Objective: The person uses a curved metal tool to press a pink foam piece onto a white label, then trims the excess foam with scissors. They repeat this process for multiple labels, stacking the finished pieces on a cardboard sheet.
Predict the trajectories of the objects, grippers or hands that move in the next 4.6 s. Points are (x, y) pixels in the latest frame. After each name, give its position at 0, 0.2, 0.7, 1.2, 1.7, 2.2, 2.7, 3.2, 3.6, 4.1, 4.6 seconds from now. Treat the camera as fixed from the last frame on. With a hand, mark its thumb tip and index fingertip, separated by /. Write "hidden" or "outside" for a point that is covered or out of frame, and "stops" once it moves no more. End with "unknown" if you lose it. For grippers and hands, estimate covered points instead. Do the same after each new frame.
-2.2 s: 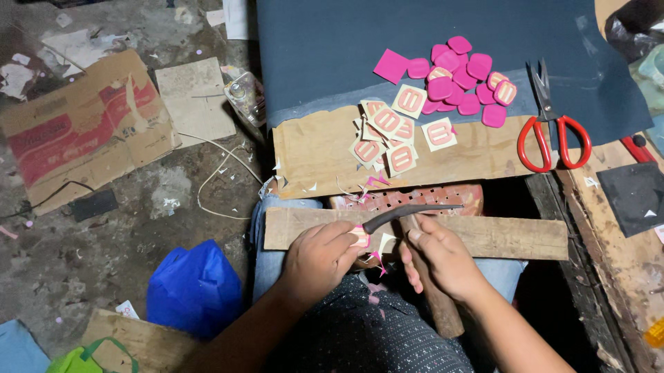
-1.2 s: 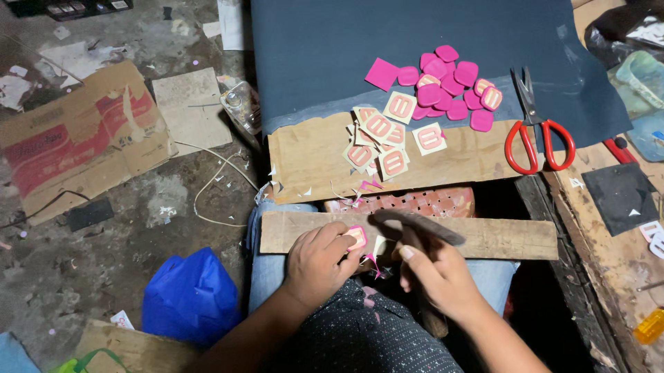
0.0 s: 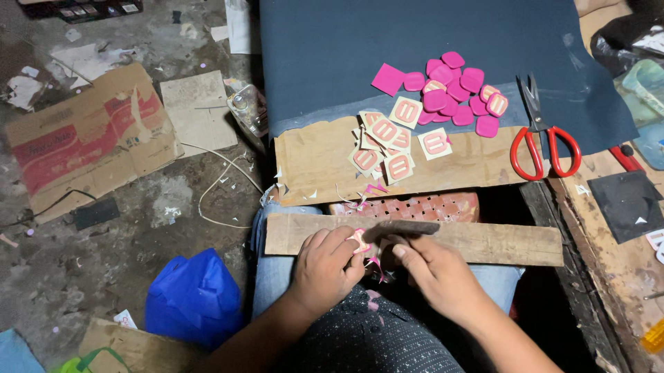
curved-head hammer with wooden handle: (405, 242) (400, 242) (417, 234) (404, 244) (422, 234) (401, 237) (404, 232) (387, 231) (391, 247) (419, 241) (427, 238)
pink foam-covered buckle piece: (359, 241) (359, 243) (358, 242) (357, 239) (357, 241) (355, 239) (352, 238) (353, 242) (347, 240) (342, 235) (346, 248)
left hand: (358, 258)/(357, 245) (356, 259)/(356, 250) (373, 257)/(360, 243) (363, 256)/(360, 245) (356, 258)/(359, 246) (359, 253)/(356, 243) (353, 256)/(353, 247) (357, 259)/(356, 245) (357, 258)/(357, 252) (340, 242)/(332, 219) (348, 243)/(356, 246)
right hand: (401, 250)/(396, 245) (396, 241)/(393, 239) (408, 247)/(407, 229) (402, 257)/(401, 243) (400, 246)/(397, 229) (394, 245)/(393, 234) (396, 244)/(397, 231) (381, 245)/(381, 227) (378, 257)/(370, 233) (416, 240)/(406, 231) (424, 232)/(405, 226)

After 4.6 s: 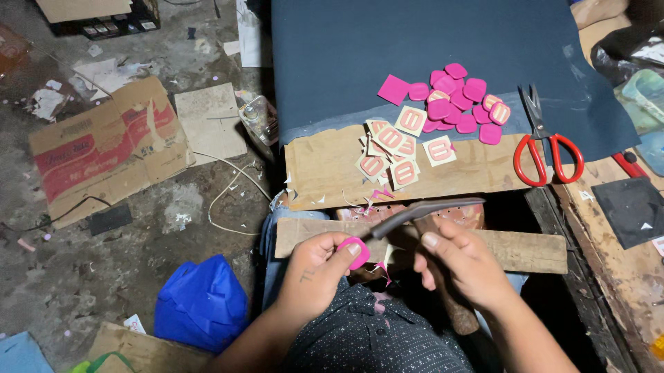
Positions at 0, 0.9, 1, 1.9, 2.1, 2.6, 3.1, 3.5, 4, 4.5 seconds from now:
curved-head hammer with wooden handle: (433, 242) (436, 236) (440, 236) (445, 240) (440, 239) (435, 242) (394, 251) (399, 250) (466, 262) (466, 262)
pink foam-covered buckle piece: (353, 252) (350, 236) (355, 241) (355, 238) (355, 235) (354, 238) (344, 224) (363, 240) (382, 247) hidden
left hand: (355, 247)/(363, 250) (355, 239)/(354, 228) (360, 238)/(365, 235) (355, 236)/(349, 232) (353, 234)/(343, 226) (354, 236)/(358, 228) (339, 232)/(339, 218) (350, 255)/(359, 249) (367, 248)/(371, 231) (350, 227)/(351, 212)
right hand: (430, 237)/(411, 230) (441, 226)/(417, 216) (445, 228)/(421, 216) (439, 236)/(422, 228) (438, 234)/(421, 228) (431, 240)/(417, 231) (395, 272)/(390, 239) (397, 273)/(387, 241) (392, 250)/(390, 245) (454, 119)/(454, 122)

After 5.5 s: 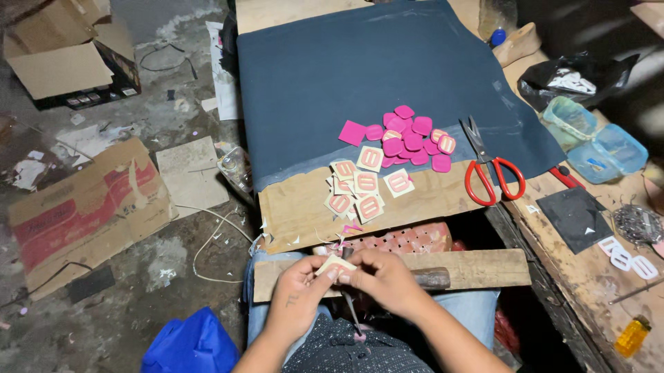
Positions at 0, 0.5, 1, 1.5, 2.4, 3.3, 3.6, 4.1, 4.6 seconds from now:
red-handled scissors: (485, 160) (483, 162) (486, 158) (396, 261) (382, 280) (372, 277) (369, 268) (365, 279) (363, 306)
cream square label with pink buckle: (336, 268) (322, 262) (320, 263) (330, 271) (302, 273) (319, 324) (310, 322) (330, 303) (326, 315)
left hand: (333, 272)/(339, 264) (320, 258)/(323, 256) (318, 260)/(323, 255) (331, 263)/(342, 250) (306, 252)/(322, 221) (326, 313)/(349, 252) (319, 311)/(352, 243) (331, 288)/(342, 259) (336, 301)/(344, 292)
right hand: (346, 275)/(345, 266) (481, 170)/(495, 161) (493, 164)/(503, 160) (434, 287)/(380, 284) (419, 304)/(366, 291) (370, 314)/(373, 279) (373, 301)/(395, 252) (373, 338)/(379, 265) (394, 362)/(364, 304)

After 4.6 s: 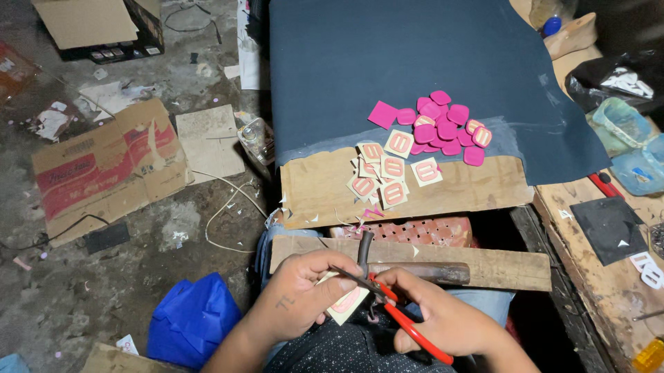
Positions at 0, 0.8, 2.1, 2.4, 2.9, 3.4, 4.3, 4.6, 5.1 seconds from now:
red-handled scissors: (381, 292) (433, 244) (394, 274) (396, 278) (405, 289) (402, 289) (400, 289) (397, 282) (401, 286)
cream square label with pink buckle: (344, 297) (386, 268) (362, 244) (360, 249) (357, 260) (356, 249) (358, 255) stops
left hand: (349, 284)/(358, 276) (341, 261)/(347, 264) (364, 241)/(374, 233) (361, 245)/(371, 238) (362, 257)/(371, 255) (356, 243)/(365, 237) (359, 250)/(365, 241) (367, 256)/(377, 250) (363, 259)/(376, 255)
right hand: (400, 348)/(375, 289) (400, 276)/(414, 247) (391, 296)/(384, 284) (401, 305)/(390, 292) (411, 321)/(411, 307) (400, 319)/(404, 306) (398, 316)/(399, 303) (390, 306)/(391, 291) (398, 313)/(399, 300)

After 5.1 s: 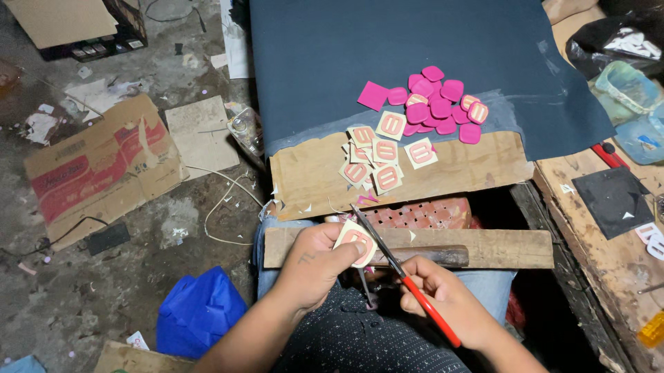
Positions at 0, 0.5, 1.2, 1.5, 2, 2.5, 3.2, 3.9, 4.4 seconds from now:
red-handled scissors: (400, 271) (403, 278) (395, 282) (398, 283) (401, 284) (404, 290) (399, 295) (402, 297) (409, 299)
cream square label with pink buckle: (355, 245) (357, 251) (368, 253) (373, 259) (373, 258) (365, 258) (370, 264) (369, 269) (366, 271)
left hand: (360, 248)/(373, 243) (361, 256)/(374, 248) (374, 256)/(382, 249) (379, 261)/(385, 255) (378, 262)/(387, 257) (369, 263)/(382, 260) (376, 266)/(382, 259) (373, 272)/(382, 267) (368, 277)/(377, 277)
right hand: (398, 299)/(400, 286) (405, 306)/(406, 294) (390, 312)/(387, 292) (397, 309)/(391, 291) (401, 306)/(392, 288) (404, 316)/(404, 303) (397, 319)/(393, 299) (398, 323)/(397, 306) (411, 327)/(411, 316)

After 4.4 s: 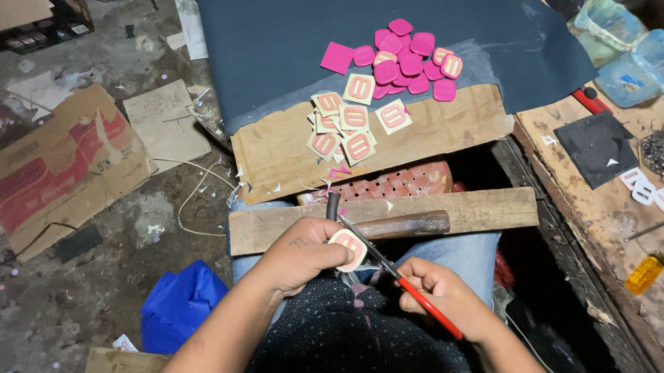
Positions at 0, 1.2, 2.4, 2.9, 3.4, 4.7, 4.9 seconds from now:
red-handled scissors: (395, 274) (462, 210) (423, 234) (381, 255) (387, 261) (386, 268) (388, 269)
cream square label with pink buckle: (347, 250) (423, 131) stops
cream square label with pink buckle: (393, 116) (398, 118) (343, 246) (347, 227) (345, 230) (349, 243) (350, 244)
left hand: (349, 256)/(360, 254) (395, 134)/(394, 104) (353, 254)/(359, 243) (352, 230)/(351, 215) (351, 232)/(349, 217) (352, 246)/(362, 233) (354, 248)/(365, 234)
right hand: (399, 301)/(399, 290) (448, 226)/(457, 224) (392, 264)/(407, 241) (375, 279)/(371, 257) (385, 283)/(381, 272) (383, 294)/(380, 276) (386, 294)/(382, 276)

